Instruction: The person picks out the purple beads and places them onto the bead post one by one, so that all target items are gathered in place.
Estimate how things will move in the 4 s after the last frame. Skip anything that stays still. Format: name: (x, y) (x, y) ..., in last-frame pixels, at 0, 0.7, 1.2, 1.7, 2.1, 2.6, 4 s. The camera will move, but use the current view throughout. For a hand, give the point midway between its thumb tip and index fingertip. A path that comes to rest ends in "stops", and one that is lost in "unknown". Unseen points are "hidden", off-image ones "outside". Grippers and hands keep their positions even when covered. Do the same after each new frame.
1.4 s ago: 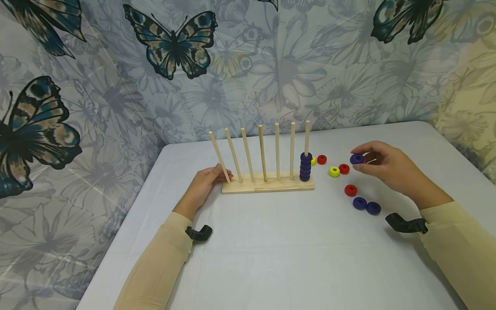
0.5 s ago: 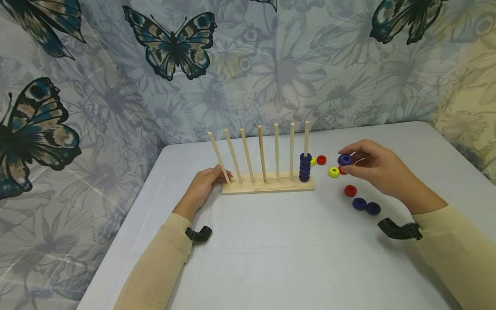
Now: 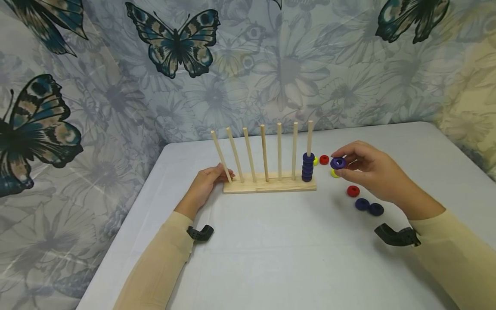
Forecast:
purple bead: (338, 163) (321, 133) (313, 125) (313, 121) (312, 119) (308, 150) (308, 150)
right hand: (342, 165) (325, 136) (317, 127) (316, 122) (315, 120) (318, 122) (331, 137)

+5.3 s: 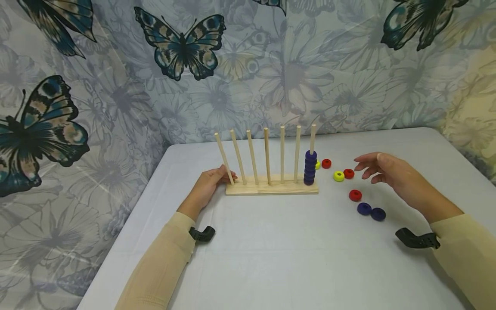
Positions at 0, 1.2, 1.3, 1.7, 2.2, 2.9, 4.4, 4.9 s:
purple bead: (364, 208) (364, 208) (365, 209) (364, 202) (370, 197) (376, 188) (372, 176) (367, 174)
right hand: (371, 159) (371, 201) (370, 203) (369, 202) (373, 199) (378, 188) (374, 178) (371, 176)

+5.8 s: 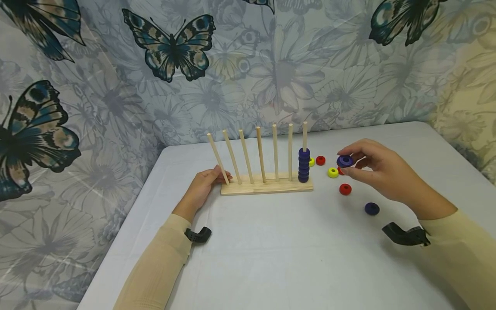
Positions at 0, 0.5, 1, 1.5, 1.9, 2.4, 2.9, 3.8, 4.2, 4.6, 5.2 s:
purple bead: (345, 161) (330, 150) (316, 135) (309, 128) (307, 124) (307, 122) (306, 123) (305, 133) (305, 146) stops
right hand: (349, 165) (333, 153) (319, 138) (312, 130) (311, 126) (310, 122) (308, 123) (310, 129) (312, 128) (316, 131) (328, 141)

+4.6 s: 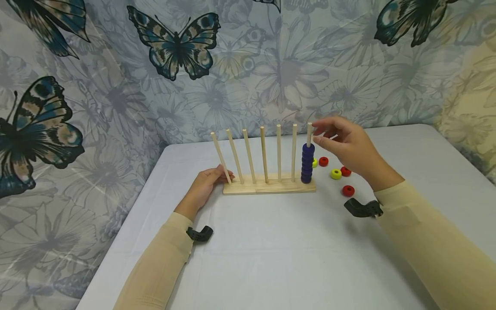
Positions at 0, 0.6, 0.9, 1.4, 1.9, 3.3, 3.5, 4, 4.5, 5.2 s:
purple bead: (375, 210) (375, 210) (375, 210) (375, 210) (375, 210) (373, 210) (370, 202) (371, 195) (370, 186) (367, 182)
right hand: (321, 132) (333, 143) (342, 147) (364, 150) (376, 157) (379, 205) (378, 201) (376, 197) (373, 188) (369, 183)

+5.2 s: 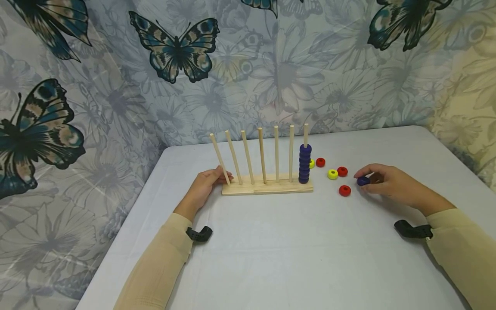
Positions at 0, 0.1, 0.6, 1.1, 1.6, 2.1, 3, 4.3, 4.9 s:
purple bead: (363, 181) (362, 180) (356, 170) (343, 165) (335, 153) (316, 136) (308, 123) (306, 131) (306, 136)
right hand: (365, 183) (364, 183) (359, 171) (348, 168) (339, 156) (320, 140) (313, 125) (310, 130) (310, 133)

